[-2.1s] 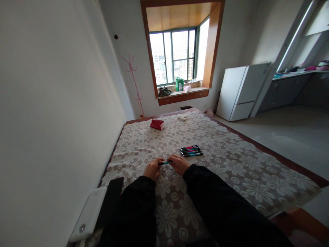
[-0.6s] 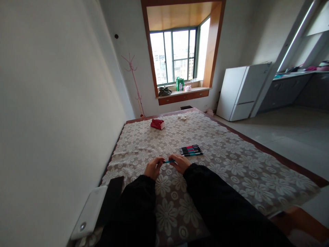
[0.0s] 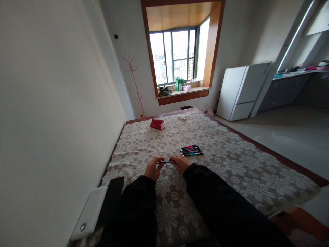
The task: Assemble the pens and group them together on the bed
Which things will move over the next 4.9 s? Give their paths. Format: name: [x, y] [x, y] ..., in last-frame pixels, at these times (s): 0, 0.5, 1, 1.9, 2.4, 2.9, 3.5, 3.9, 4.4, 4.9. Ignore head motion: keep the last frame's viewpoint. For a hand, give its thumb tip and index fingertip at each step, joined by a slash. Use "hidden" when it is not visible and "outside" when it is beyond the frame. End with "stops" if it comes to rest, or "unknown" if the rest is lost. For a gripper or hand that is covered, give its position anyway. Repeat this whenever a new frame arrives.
left hand: [163, 164]/[164, 160] [160, 160]/[160, 165] [161, 160]/[160, 166] [160, 160]/[160, 159] [161, 161]/[161, 160] [162, 161]/[162, 164] [161, 161]/[159, 167] [160, 161]/[159, 170] [159, 160]/[158, 168] [162, 162]/[162, 168]
right hand: [170, 161]/[169, 162] [170, 161]/[169, 161] [171, 160]/[169, 162] [171, 160]/[170, 160] [171, 160]/[170, 160] [171, 161]/[170, 163] [170, 160]/[169, 159] [170, 161]/[168, 160] [170, 158]/[169, 156] [177, 148]/[172, 148]

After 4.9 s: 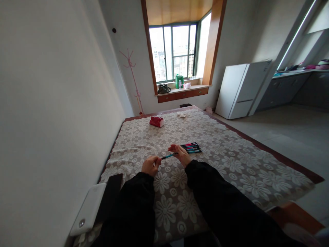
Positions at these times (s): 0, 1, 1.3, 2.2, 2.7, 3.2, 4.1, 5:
blue and black pen: [168, 156] [192, 155] [189, 152] hidden hidden hidden hidden hidden
bunch of colored pens: [190, 148] [190, 148] [190, 148] [185, 148] [178, 145] [156, 153] [146, 155] [145, 157]
left hand: [161, 159]/[161, 164] [162, 161]/[163, 161] [162, 161]/[163, 161] [162, 161]/[163, 161] [162, 161]/[164, 159] [160, 158]/[158, 151] [145, 159]/[147, 150] [155, 162]/[156, 159]
right hand: [176, 145]/[171, 145] [196, 155]/[194, 154] [196, 152]/[195, 152] [190, 153]/[183, 144] [178, 148]/[175, 145] [154, 160]/[155, 149] [160, 151]/[160, 151] [161, 151]/[160, 152]

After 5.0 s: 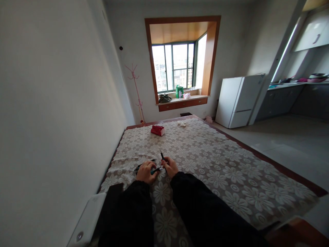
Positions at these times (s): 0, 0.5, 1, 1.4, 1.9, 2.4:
left hand: [156, 172]/[157, 169] [152, 168]/[153, 162] [150, 170]/[152, 166] [147, 172]/[152, 163] [130, 189]/[128, 176] [119, 201]/[114, 183]

